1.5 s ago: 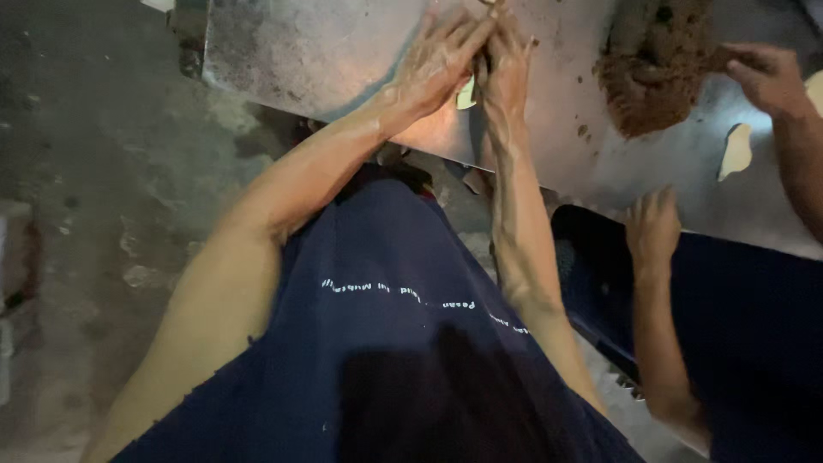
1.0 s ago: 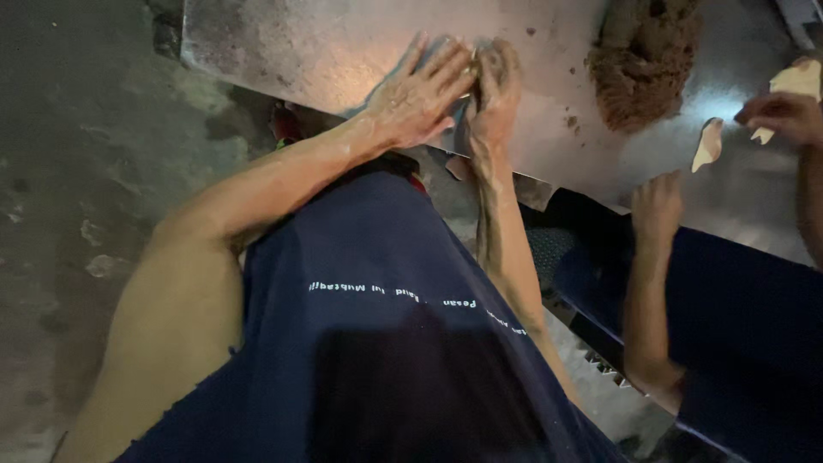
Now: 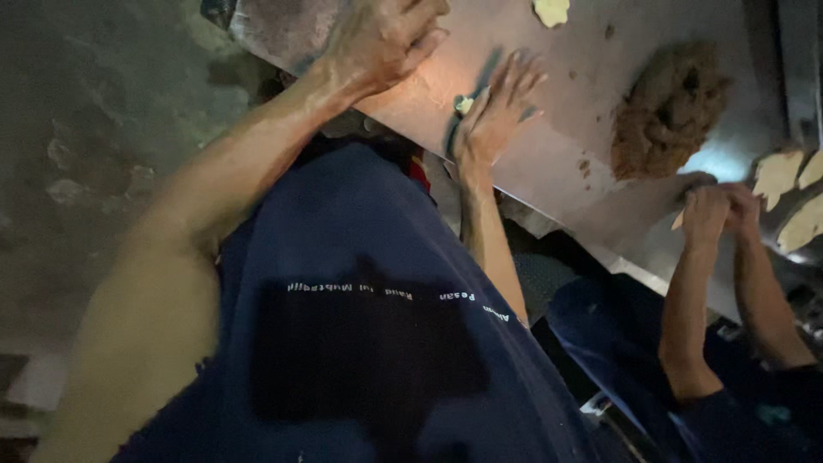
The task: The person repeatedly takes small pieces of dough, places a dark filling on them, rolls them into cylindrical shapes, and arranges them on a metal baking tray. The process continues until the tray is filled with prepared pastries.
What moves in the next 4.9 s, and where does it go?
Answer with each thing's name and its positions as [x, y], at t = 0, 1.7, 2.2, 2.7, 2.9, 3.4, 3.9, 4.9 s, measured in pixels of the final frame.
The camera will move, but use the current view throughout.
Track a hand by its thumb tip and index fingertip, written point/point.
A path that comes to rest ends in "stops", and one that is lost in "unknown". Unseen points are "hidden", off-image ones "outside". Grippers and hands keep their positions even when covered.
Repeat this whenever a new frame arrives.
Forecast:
pale wedge of dough: hidden outside outside outside outside outside outside [476, 77]
left hand: [435, 36]/[435, 13] [397, 56]/[386, 4] [411, 34]/outside unknown

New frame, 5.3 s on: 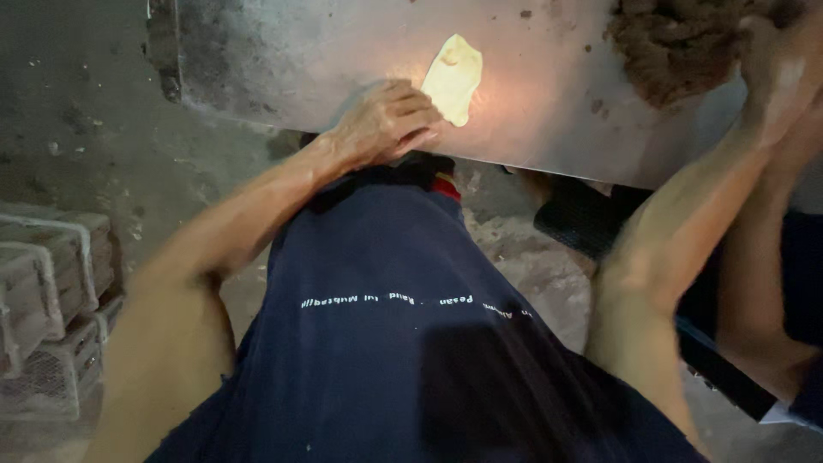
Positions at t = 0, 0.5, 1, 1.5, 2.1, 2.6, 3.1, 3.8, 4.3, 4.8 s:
pale wedge of dough: [453, 80] [466, 81] [459, 79] [454, 103] [436, 88] [443, 105] outside outside hidden hidden
small pale dough piece: outside outside outside outside outside outside outside outside outside [416, 28]
left hand: [430, 137]/[435, 119] [457, 73]/[470, 41] [445, 124]/[462, 93] [446, 154]/[450, 127] [358, 75]/[356, 69] [342, 75]/[341, 64] [356, 26]/[350, 10] [337, 54]/[322, 36] outside [431, 48]/[418, 18]
right hand: [747, 23]/[793, 3] [464, 59]/[474, 38] [470, 103]/[467, 86] [474, 107]/[475, 97] [449, 37]/outside [441, 91]/[454, 44] outside outside outside [806, 108]/[787, 126]

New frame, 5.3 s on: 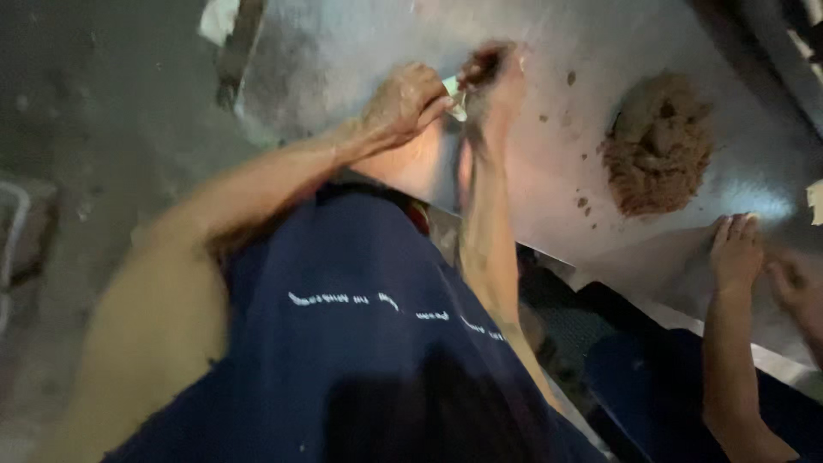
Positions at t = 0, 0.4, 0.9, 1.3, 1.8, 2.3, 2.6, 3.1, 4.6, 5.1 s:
small pale dough piece: [455, 96] [535, 90] [533, 158] [523, 98] [457, 104] [469, 105] [480, 108] [482, 123] [463, 96] [483, 131]
left hand: [450, 101]/[437, 96] [523, 90]/[526, 88] [543, 139]/[533, 122] [491, 155]/[510, 135] [427, 163]/[447, 116] [466, 100]/[486, 55] [454, 145]/[484, 118] [450, 187]/[472, 145] [453, 105]/[452, 92] [428, 108]/[433, 86]
right hand: [524, 56]/[485, 52] [543, 100]/[525, 98] [567, 163]/[551, 158] unknown

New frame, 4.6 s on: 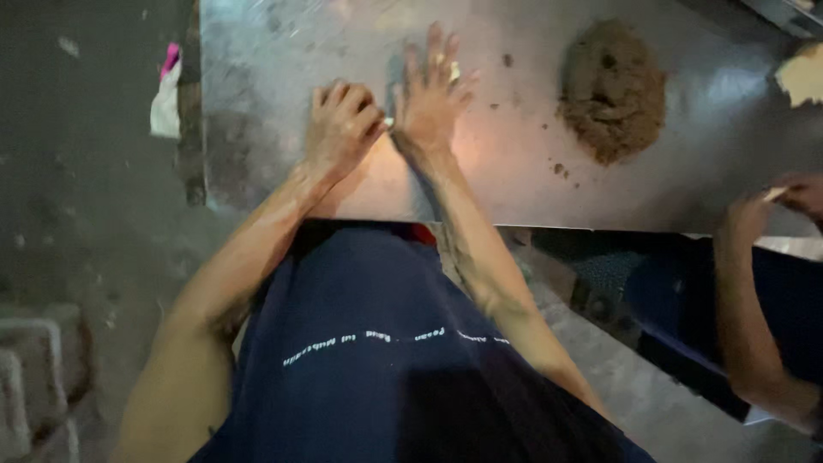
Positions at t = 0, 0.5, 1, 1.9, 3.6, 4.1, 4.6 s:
small pale dough piece: [390, 123] [414, 152] hidden hidden hidden hidden hidden
left hand: [385, 132]/[379, 120] [361, 146]/[357, 124] [346, 152]/[346, 141] [370, 130]/[364, 119] [82, 218]/[77, 194] [13, 156]/[12, 134] outside
right hand: [391, 106]/[403, 59] [422, 153]/[419, 127] [684, 46]/[717, 30] [341, 115]/[329, 82] [469, 117]/[496, 115] unknown

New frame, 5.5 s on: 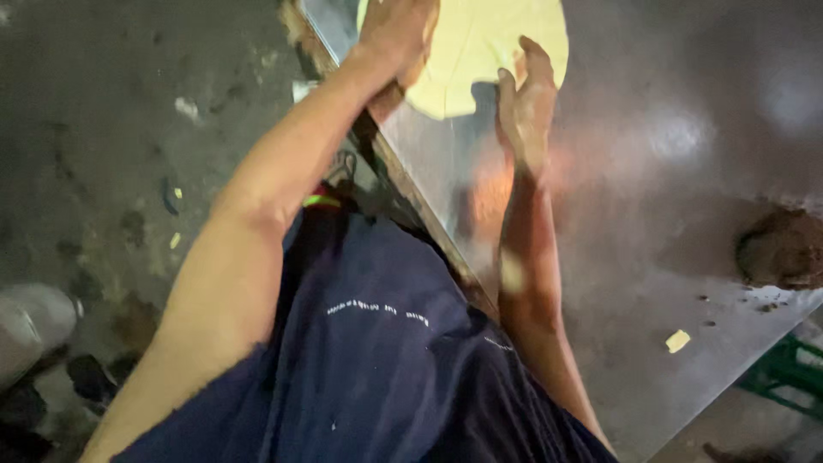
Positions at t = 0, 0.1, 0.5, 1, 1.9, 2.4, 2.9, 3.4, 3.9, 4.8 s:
large round scored dough sheet: [469, 39] [468, 49] [477, 77] [470, 72] [642, 157] [653, 389] [622, 427] stops
small pale dough piece: hidden hidden [495, 181] [489, 187] [489, 187] [489, 187] [489, 187] [489, 187] [508, 343] outside
right hand: [499, 69]/[523, 27] [489, 44]/outside [491, 168]/[498, 159] outside unknown

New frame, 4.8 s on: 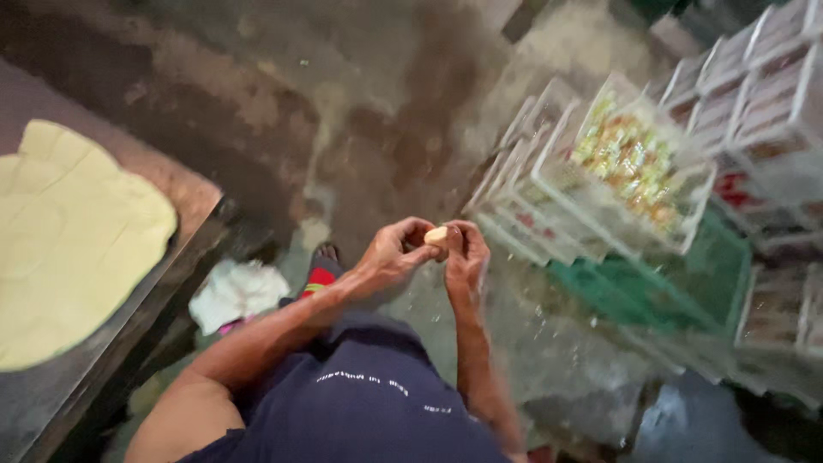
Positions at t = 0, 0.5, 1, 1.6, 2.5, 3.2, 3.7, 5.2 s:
small pale dough piece: [437, 235] [444, 58] outside outside outside outside hidden hidden
left hand: [434, 248]/[435, 233] [438, 60]/[442, 64] outside outside outside outside outside outside
right hand: [455, 228]/[448, 227] [461, 59]/[453, 64] outside outside outside outside outside outside

